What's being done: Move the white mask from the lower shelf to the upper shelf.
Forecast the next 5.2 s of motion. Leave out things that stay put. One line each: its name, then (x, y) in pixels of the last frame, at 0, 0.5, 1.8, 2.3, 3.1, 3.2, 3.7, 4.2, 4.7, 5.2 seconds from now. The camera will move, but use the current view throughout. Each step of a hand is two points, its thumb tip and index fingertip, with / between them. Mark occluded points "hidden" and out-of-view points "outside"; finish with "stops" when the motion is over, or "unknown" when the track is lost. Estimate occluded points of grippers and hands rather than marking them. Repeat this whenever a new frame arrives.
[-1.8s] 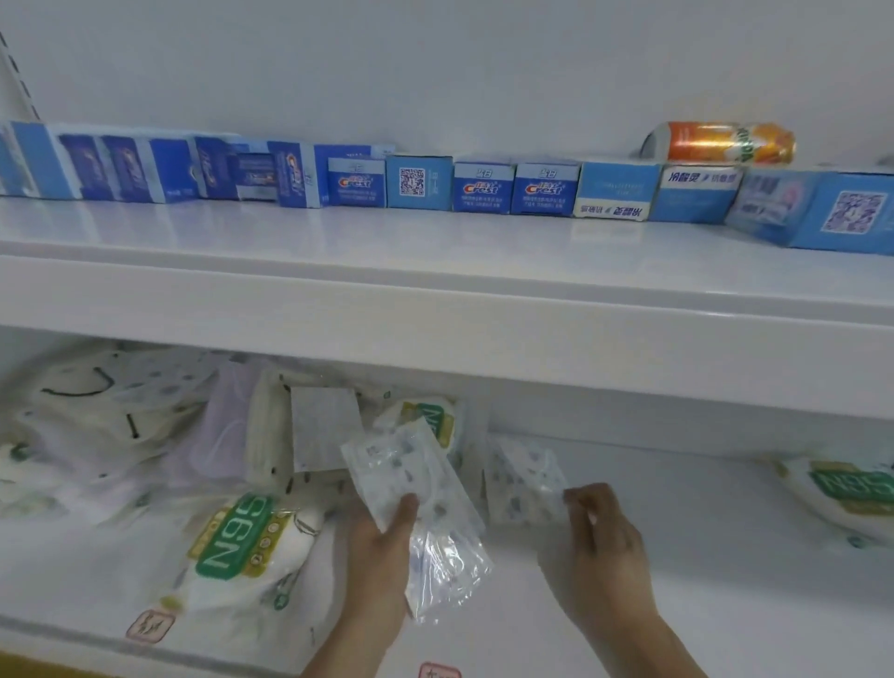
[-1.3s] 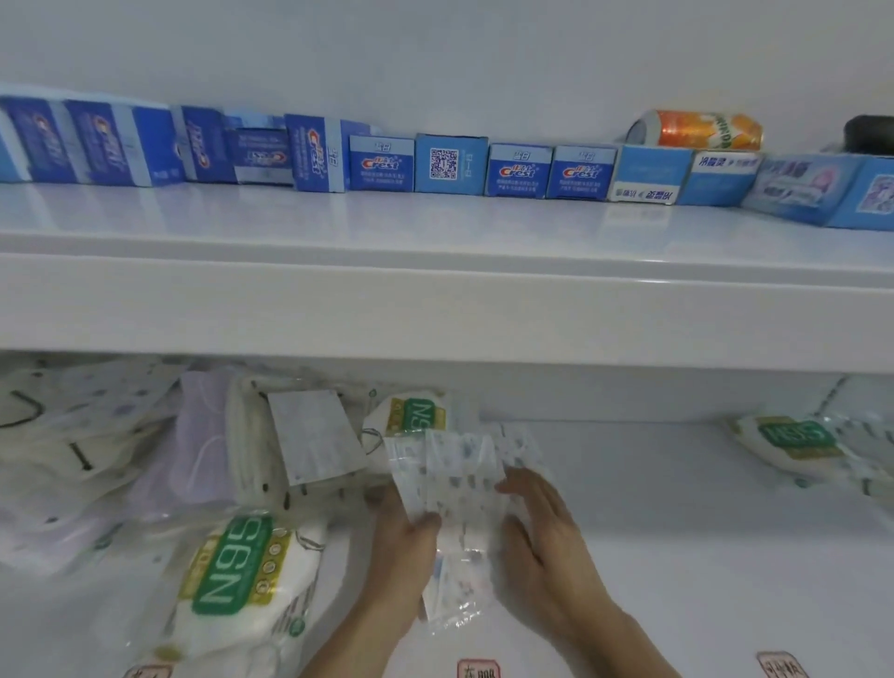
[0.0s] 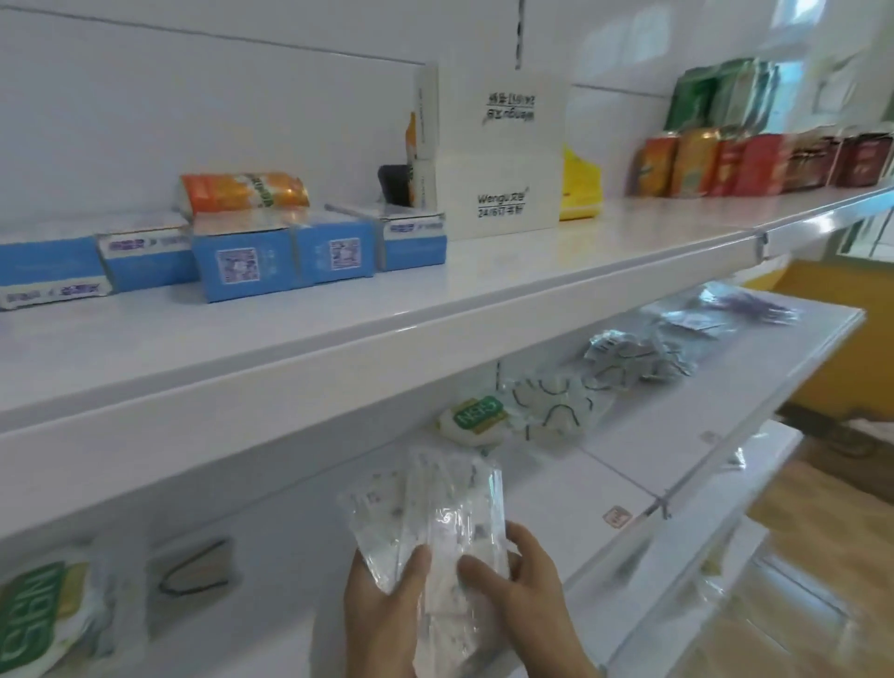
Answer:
bunch of white patterned masks: (436, 545) (681, 439) (720, 312) (720, 312) hidden hidden hidden hidden hidden hidden
green-label N95 mask pack: (39, 615) (39, 615) (39, 615) (39, 615) (39, 615) (39, 615) (39, 615) (53, 609) (432, 443) (427, 451)
left hand: (431, 553)/(409, 526) (684, 448)/(671, 435) (722, 350)/(721, 348) (657, 377)/(650, 375) outside outside outside outside (300, 597)/(298, 563) outside/(171, 638)
right hand: (460, 577)/(476, 531) (738, 465)/(729, 441) (743, 307)/(744, 313) (693, 350)/(685, 339) (387, 599)/(343, 575) (327, 626)/(280, 601) outside/(61, 613) (105, 638)/(96, 600) (437, 486)/(451, 455) (288, 590)/(266, 559)

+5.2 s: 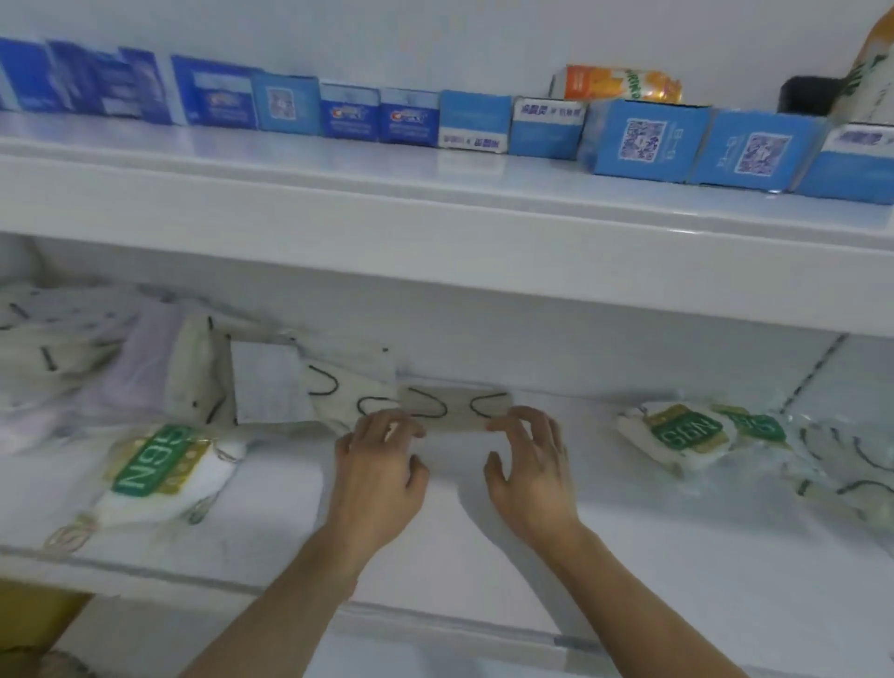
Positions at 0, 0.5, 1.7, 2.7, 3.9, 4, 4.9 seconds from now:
green-label N95 mask pack: (165, 470) (175, 462) (571, 456) (643, 432) stops
single white patterned mask: (272, 382) (272, 382) (272, 382) (272, 382) (323, 372) (313, 384) (319, 345)
bunch of beige masks with black loops: (352, 396) (352, 396) (352, 396) (352, 396) (294, 398) (284, 399) (290, 416)
left hand: (410, 465)/(419, 440) (180, 515)/(165, 473) (489, 463)/(500, 436) (336, 452)/(339, 459) (324, 402)/(319, 404) (315, 405)/(314, 416) (300, 432)/(292, 406)
right hand: (497, 464)/(492, 431) (213, 508)/(205, 476) (617, 469)/(620, 458) (397, 419)/(385, 385) (371, 403)/(368, 404) (352, 412)/(362, 416) (352, 325)/(368, 328)

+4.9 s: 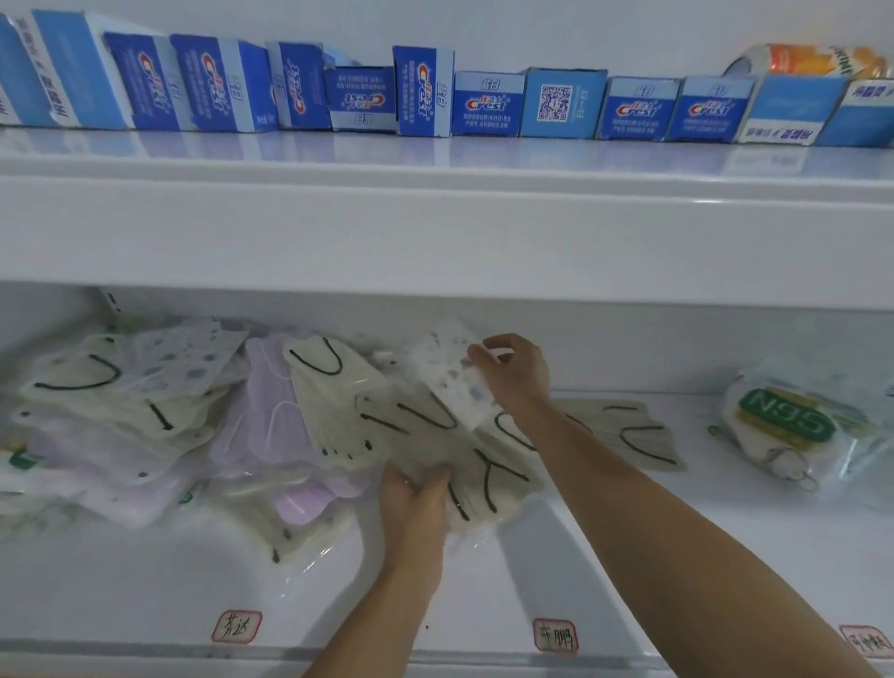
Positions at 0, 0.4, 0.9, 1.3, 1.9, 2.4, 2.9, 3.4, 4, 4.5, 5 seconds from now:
single white patterned mask: (455, 370) hidden hidden hidden (512, 422) stops
bunch of beige masks with black loops: (454, 454) (443, 437) (487, 452) (553, 468) outside outside outside outside outside stops
left hand: (450, 468)/(432, 440) (431, 461)/(422, 445) (479, 476)/(471, 448) (579, 483)/(558, 457) outside outside outside outside outside outside outside
right hand: (474, 343)/(485, 345) (590, 438)/(587, 406) (648, 389)/(654, 386) (590, 475)/(592, 470) outside outside outside outside outside outside outside

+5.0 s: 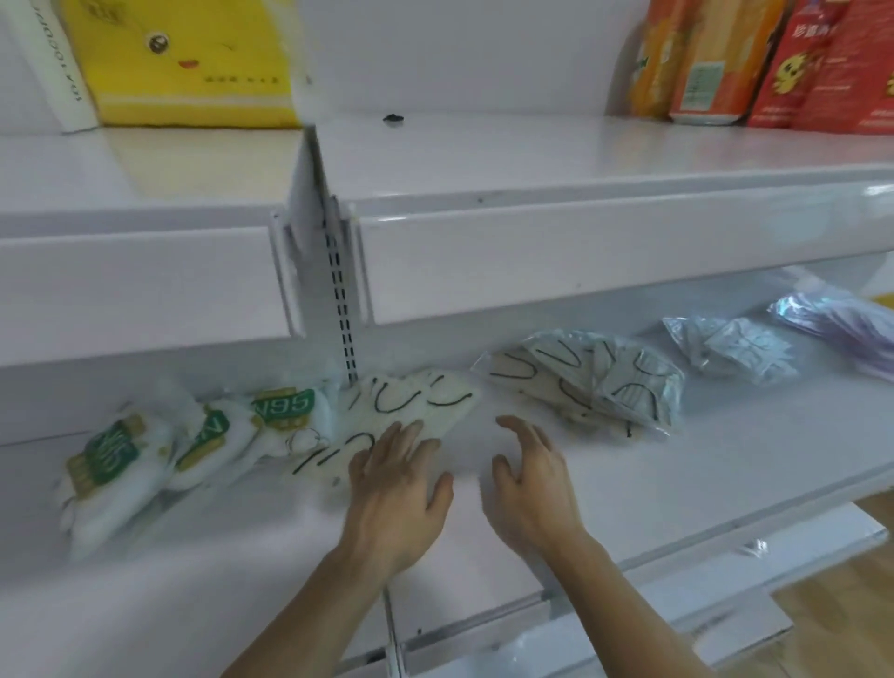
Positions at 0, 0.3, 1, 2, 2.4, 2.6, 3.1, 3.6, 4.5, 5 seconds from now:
left hand: (447, 474)/(438, 449) (283, 543)/(287, 506) outside outside outside outside outside outside outside outside
right hand: (502, 459)/(498, 419) (389, 478)/(382, 435) (121, 508)/(183, 433) outside outside outside outside outside outside outside

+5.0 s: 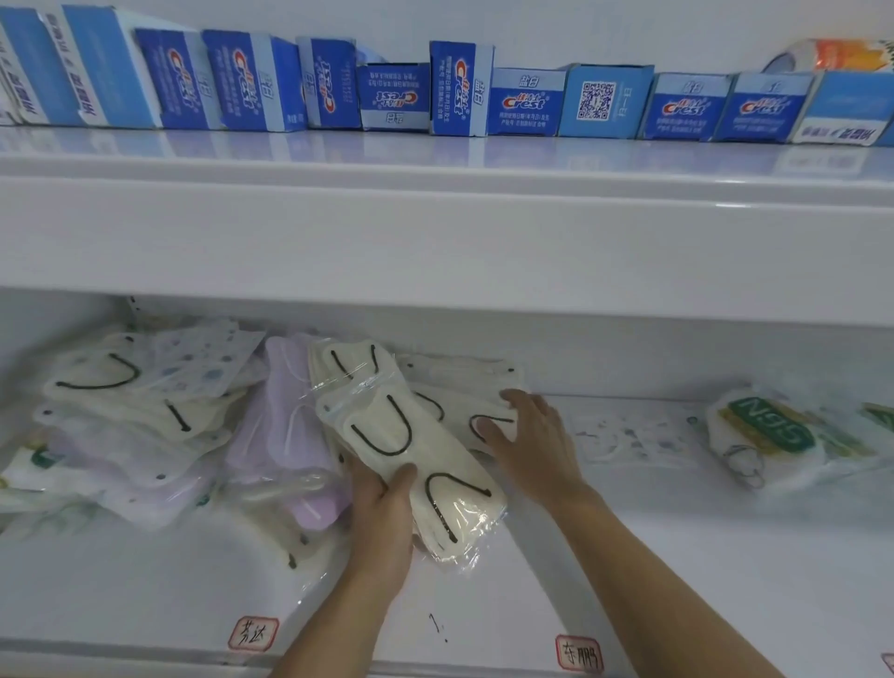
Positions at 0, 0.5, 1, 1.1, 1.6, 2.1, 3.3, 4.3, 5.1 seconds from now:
bunch of cream-white masks with black loops: (419, 468) (420, 469) (337, 478) (325, 489) (328, 515) (329, 523) (780, 534) outside outside
left hand: (415, 467)/(389, 427) (415, 463)/(383, 427) (330, 476)/(302, 436) (313, 493)/(287, 449) (319, 508)/(290, 462) (309, 525)/(287, 474) (886, 572)/(829, 509) outside outside
right hand: (475, 421)/(498, 395) (504, 446)/(518, 442) (418, 424)/(436, 398) (363, 431)/(410, 388) (389, 416)/(390, 401) (402, 418)/(405, 422) outside outside outside

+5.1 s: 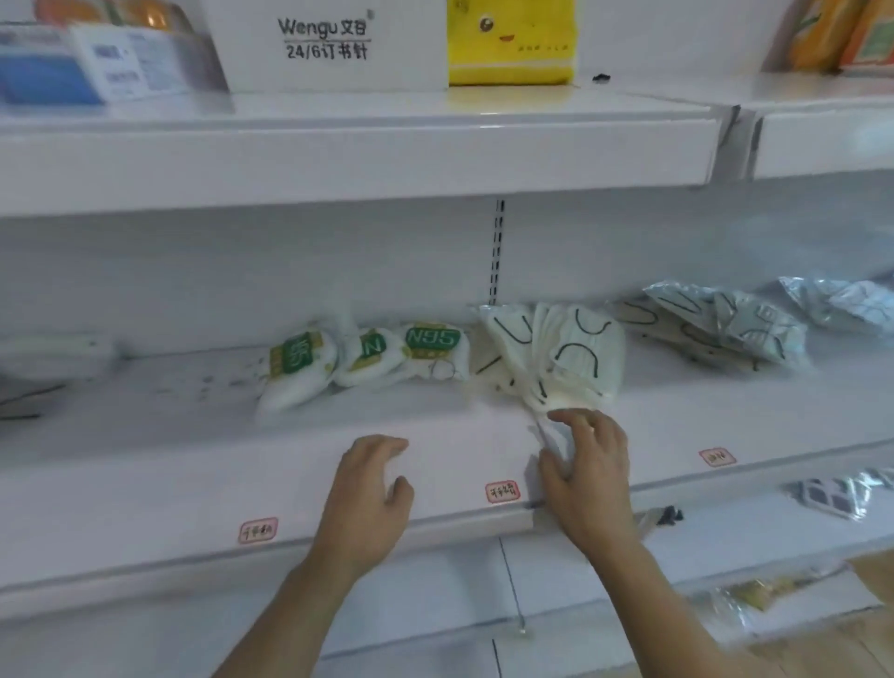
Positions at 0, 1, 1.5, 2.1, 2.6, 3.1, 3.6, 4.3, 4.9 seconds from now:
small bunch of beige masks with black loops: (13, 402) (13, 402) (8, 385) (2, 364) outside outside outside outside outside
left hand: (396, 480)/(405, 446) (12, 443)/(29, 414) outside outside outside outside outside outside (37, 413)/(50, 400)
right hand: (545, 456)/(550, 417) (96, 433)/(93, 411) outside/(19, 408) (37, 399)/(39, 389) outside outside outside/(1, 368) outside outside/(4, 420)

